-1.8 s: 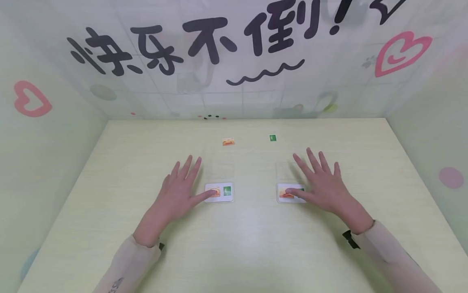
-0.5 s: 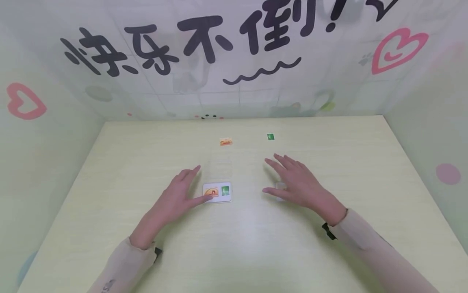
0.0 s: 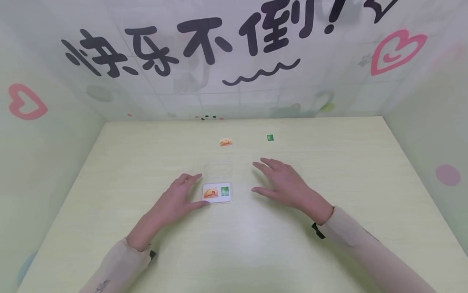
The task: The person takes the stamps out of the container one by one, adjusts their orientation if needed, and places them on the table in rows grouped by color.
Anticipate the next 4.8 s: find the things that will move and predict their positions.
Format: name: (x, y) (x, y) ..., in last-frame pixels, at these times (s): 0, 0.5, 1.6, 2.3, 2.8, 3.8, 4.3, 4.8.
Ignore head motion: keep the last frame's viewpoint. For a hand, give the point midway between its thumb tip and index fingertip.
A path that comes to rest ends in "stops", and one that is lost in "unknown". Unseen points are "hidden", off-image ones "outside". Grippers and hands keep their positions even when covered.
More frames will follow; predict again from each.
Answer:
orange postage stamp: (211, 194) (211, 194) (211, 194) (211, 194) (211, 193) (211, 190) (212, 185) (214, 178)
right hand: (248, 177) (237, 183) (215, 191) (211, 192) (209, 193) (208, 190) (211, 185) (212, 179)

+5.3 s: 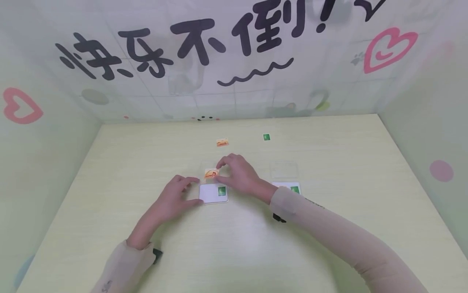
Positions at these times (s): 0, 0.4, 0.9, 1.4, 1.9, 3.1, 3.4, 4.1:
orange postage stamp: (211, 174) (213, 168) (214, 161) (216, 153) (216, 148) (213, 144) stops
right hand: (209, 175) (211, 169) (212, 161) (214, 154) (214, 150) (210, 145) stops

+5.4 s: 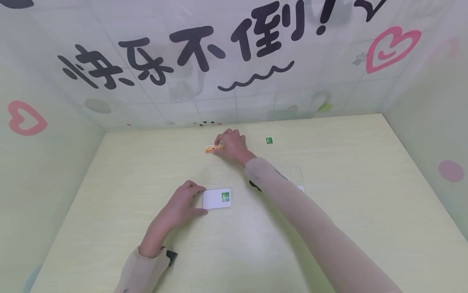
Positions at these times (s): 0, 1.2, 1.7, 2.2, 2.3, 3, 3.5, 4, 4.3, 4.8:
right hand: (208, 149) (209, 146) (209, 151) (209, 158) (209, 160) (212, 176) (216, 187) (218, 194) (220, 197) (220, 198)

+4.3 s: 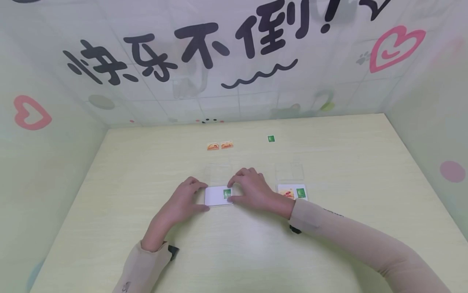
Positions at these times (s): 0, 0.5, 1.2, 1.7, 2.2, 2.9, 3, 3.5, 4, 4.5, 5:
green postage stamp: (227, 194) (227, 194) (227, 194) (227, 194) (227, 195) (226, 191) (227, 190) (229, 184) (235, 175) (245, 162) (250, 155)
right hand: (222, 194) (222, 195) (222, 195) (222, 196) (222, 197) (222, 193) (222, 193) (225, 186) (231, 177) (240, 164) (245, 156)

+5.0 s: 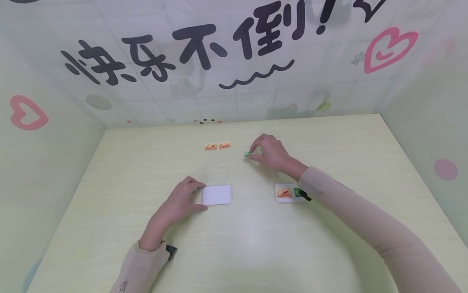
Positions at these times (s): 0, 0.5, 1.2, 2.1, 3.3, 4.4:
green postage stamp: (248, 155) (253, 147) (258, 143) (259, 141) stops
right hand: (243, 156) (249, 148) (254, 144) (254, 142) stops

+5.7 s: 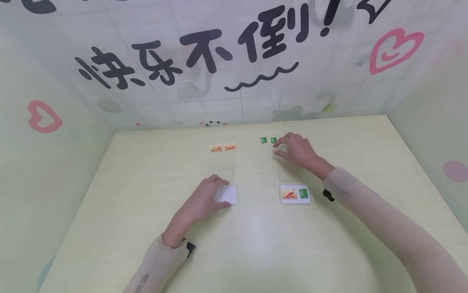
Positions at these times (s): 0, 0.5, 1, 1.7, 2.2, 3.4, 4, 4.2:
left hand: (222, 195) (244, 197) (259, 195) (270, 192) (273, 192) stops
right hand: (268, 151) (271, 155) (277, 160) (281, 167) (286, 175) (287, 194) stops

